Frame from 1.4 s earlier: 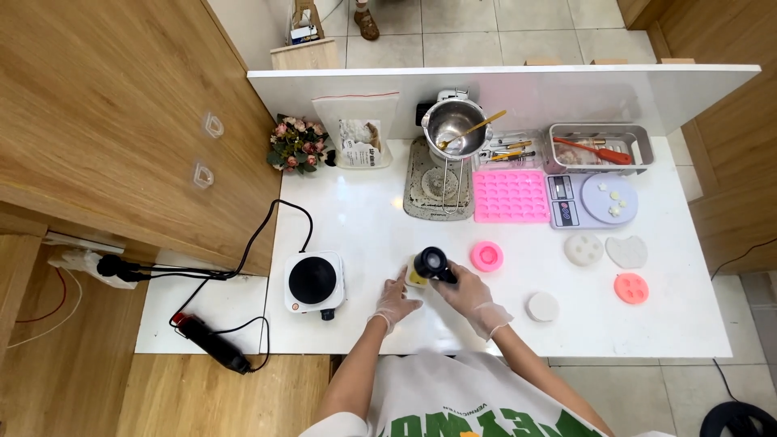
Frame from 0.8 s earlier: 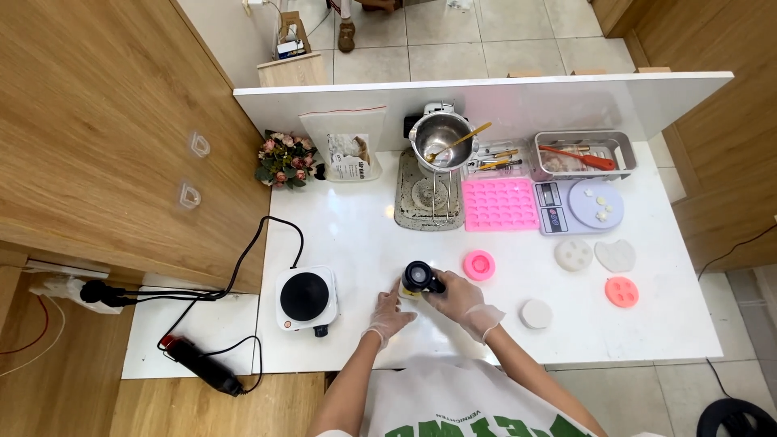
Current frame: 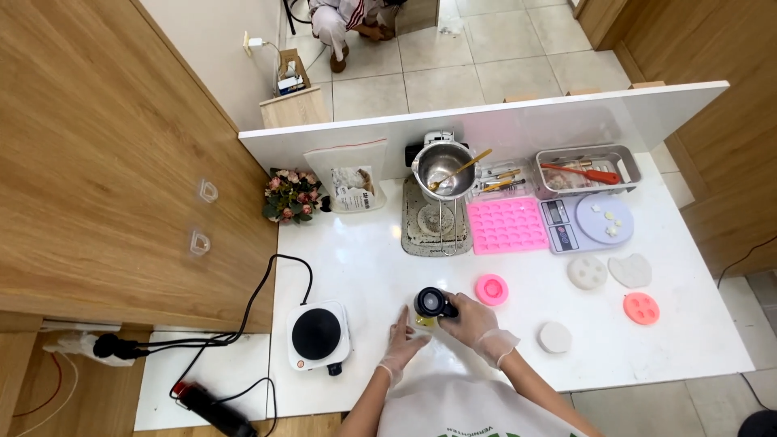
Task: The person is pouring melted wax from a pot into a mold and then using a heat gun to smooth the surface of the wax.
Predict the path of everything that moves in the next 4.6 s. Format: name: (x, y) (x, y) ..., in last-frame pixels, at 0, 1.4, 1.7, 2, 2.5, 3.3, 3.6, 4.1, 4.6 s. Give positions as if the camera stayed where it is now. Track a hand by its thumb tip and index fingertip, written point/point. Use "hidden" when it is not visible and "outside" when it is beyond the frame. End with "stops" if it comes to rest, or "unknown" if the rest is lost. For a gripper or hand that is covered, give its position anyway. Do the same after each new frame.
black handheld blower fan: (433, 303) (434, 311) (435, 313) (439, 310) (437, 313) (432, 325) (443, 311) (424, 308) (442, 340)
left hand: (427, 339)/(404, 308) (422, 339)/(410, 309) (423, 337)/(409, 310) (423, 337)/(410, 312) (422, 338)/(411, 314) stops
right hand: (443, 323)/(441, 297) (446, 325)/(446, 307) (446, 329)/(446, 309) (448, 328)/(448, 312) (445, 331)/(445, 311) (445, 339)/(443, 320) (454, 327)/(451, 303) (428, 325)/(429, 297) (447, 353)/(447, 330)

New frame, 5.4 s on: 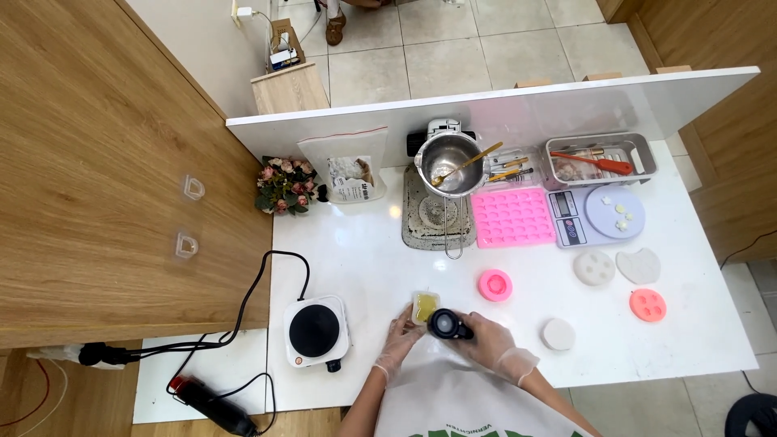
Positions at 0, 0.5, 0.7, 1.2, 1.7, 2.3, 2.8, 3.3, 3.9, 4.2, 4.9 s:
black handheld blower fan: (448, 325) (443, 297) (449, 323) (444, 300) (425, 322) (455, 329) (444, 289) (458, 315) (450, 340) (436, 302) (431, 301)
right hand: (449, 340)/(452, 316) (450, 313)/(448, 283) (456, 339)/(452, 311) (451, 316)/(448, 287) (429, 338)/(430, 314) (460, 344)/(459, 320) (450, 307)/(448, 273) (460, 335)/(465, 310) (460, 352)/(454, 327) (442, 327)/(445, 296) (445, 325)/(444, 299)

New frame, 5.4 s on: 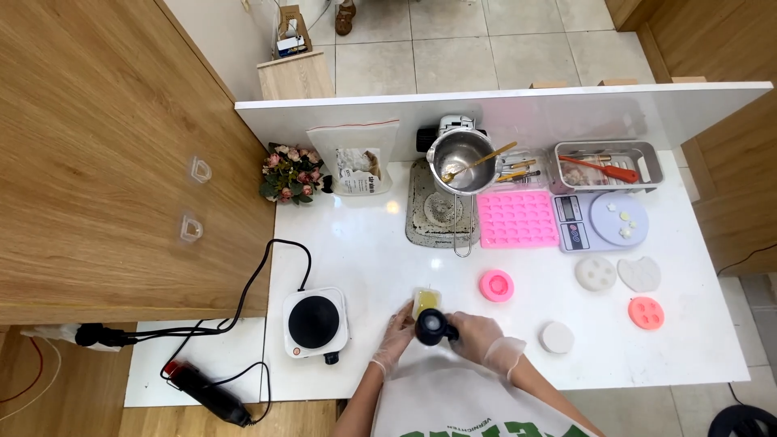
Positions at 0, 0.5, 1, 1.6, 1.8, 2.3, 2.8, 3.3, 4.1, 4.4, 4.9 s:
black handheld blower fan: (433, 327) (449, 280) (434, 305) (438, 320) (431, 308) (439, 297) (437, 322) (440, 324) (433, 326) (456, 283) (451, 292)
right hand: (455, 338)/(448, 321) (465, 296)/(461, 279) (454, 320)/(448, 304) (460, 334)/(452, 318) (449, 325)/(444, 308) (460, 306)/(450, 290) (457, 327)/(447, 310) (460, 329)/(449, 311) (452, 329)/(443, 316) (465, 302)/(466, 285) (463, 318)/(463, 294)

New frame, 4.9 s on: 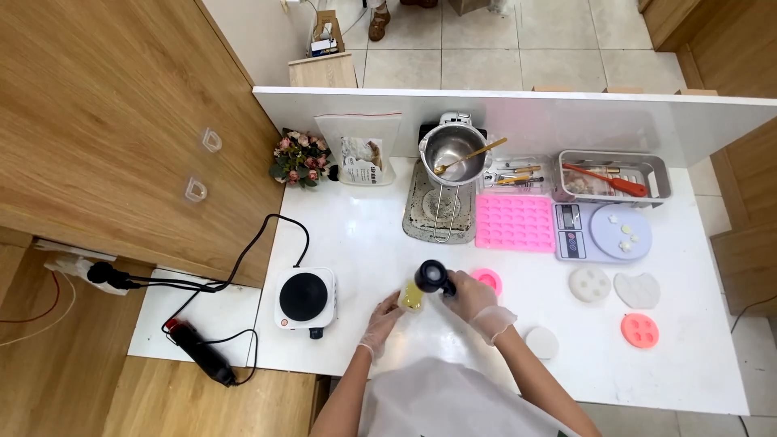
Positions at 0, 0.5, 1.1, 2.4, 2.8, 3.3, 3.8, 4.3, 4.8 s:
black handheld blower fan: (435, 278) (440, 335) (458, 315) (457, 357) (471, 320) (447, 343) (476, 322) (445, 344) (446, 335)
left hand: (407, 308)/(401, 292) (410, 307)/(405, 293) (416, 317)/(414, 301) (444, 334)/(413, 294) (440, 332)/(415, 296) stops
right hand: (443, 303)/(446, 281) (456, 364)/(450, 336) (464, 346)/(468, 321) (474, 375)/(469, 345) (466, 343)/(478, 316) (457, 359)/(458, 334) (482, 341)/(485, 313) (457, 357)/(453, 331) (456, 345)/(454, 323)

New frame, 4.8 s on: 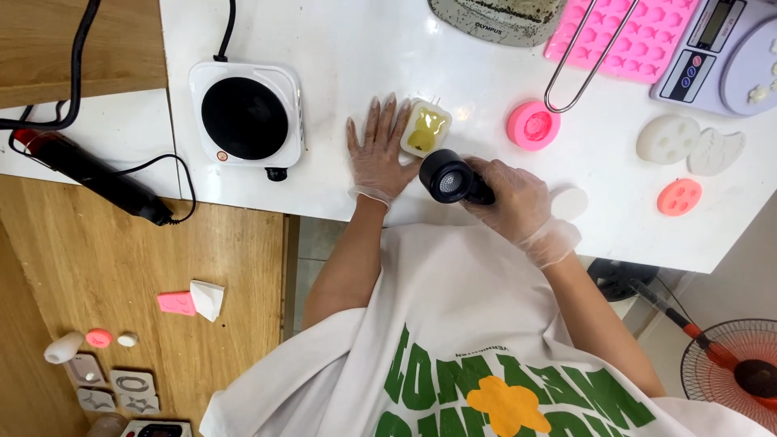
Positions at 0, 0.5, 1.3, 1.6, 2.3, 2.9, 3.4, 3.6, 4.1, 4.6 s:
black handheld blower fan: (453, 178) (453, 176) (460, 170) (461, 168) (470, 159) (468, 156) stops
right hand: (462, 194)/(468, 166) (465, 195)/(468, 167) (467, 187)/(477, 164) (466, 185)/(477, 157) (474, 184)/(485, 160) (472, 180)/(487, 151) (469, 181)/(483, 154) stops

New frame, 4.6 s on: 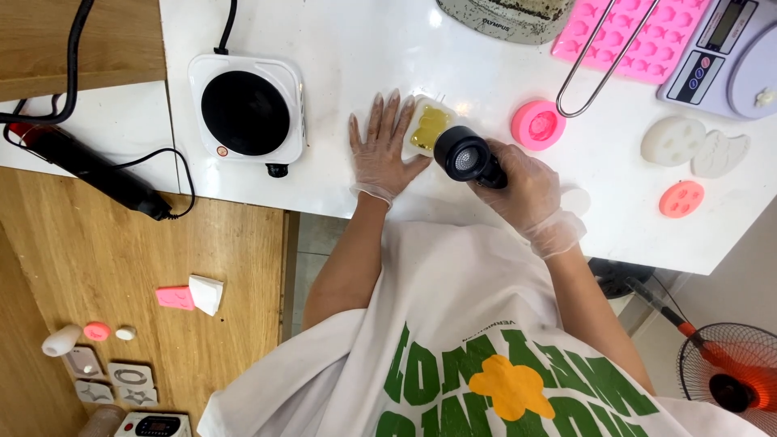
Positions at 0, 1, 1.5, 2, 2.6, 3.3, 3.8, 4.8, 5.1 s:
black handheld blower fan: (469, 157) (467, 159) (467, 160) (472, 158) (479, 157) (478, 142) (485, 134) (485, 122) (489, 126)
left hand: (433, 155)/(412, 104) (432, 156)/(412, 103) (432, 157)/(414, 103) (432, 154)/(415, 102) (437, 152)/(417, 100) (444, 150)/(424, 95) (440, 146)/(426, 91) (438, 157)/(422, 90) (431, 151)/(416, 85)
right hand: (471, 177)/(484, 150) (468, 181)/(483, 149) (468, 182)/(484, 152) (471, 182)/(489, 154) (477, 185)/(493, 150) (454, 191)/(480, 155) (465, 176)/(491, 144) (484, 163)/(495, 125) (491, 165)/(500, 128)

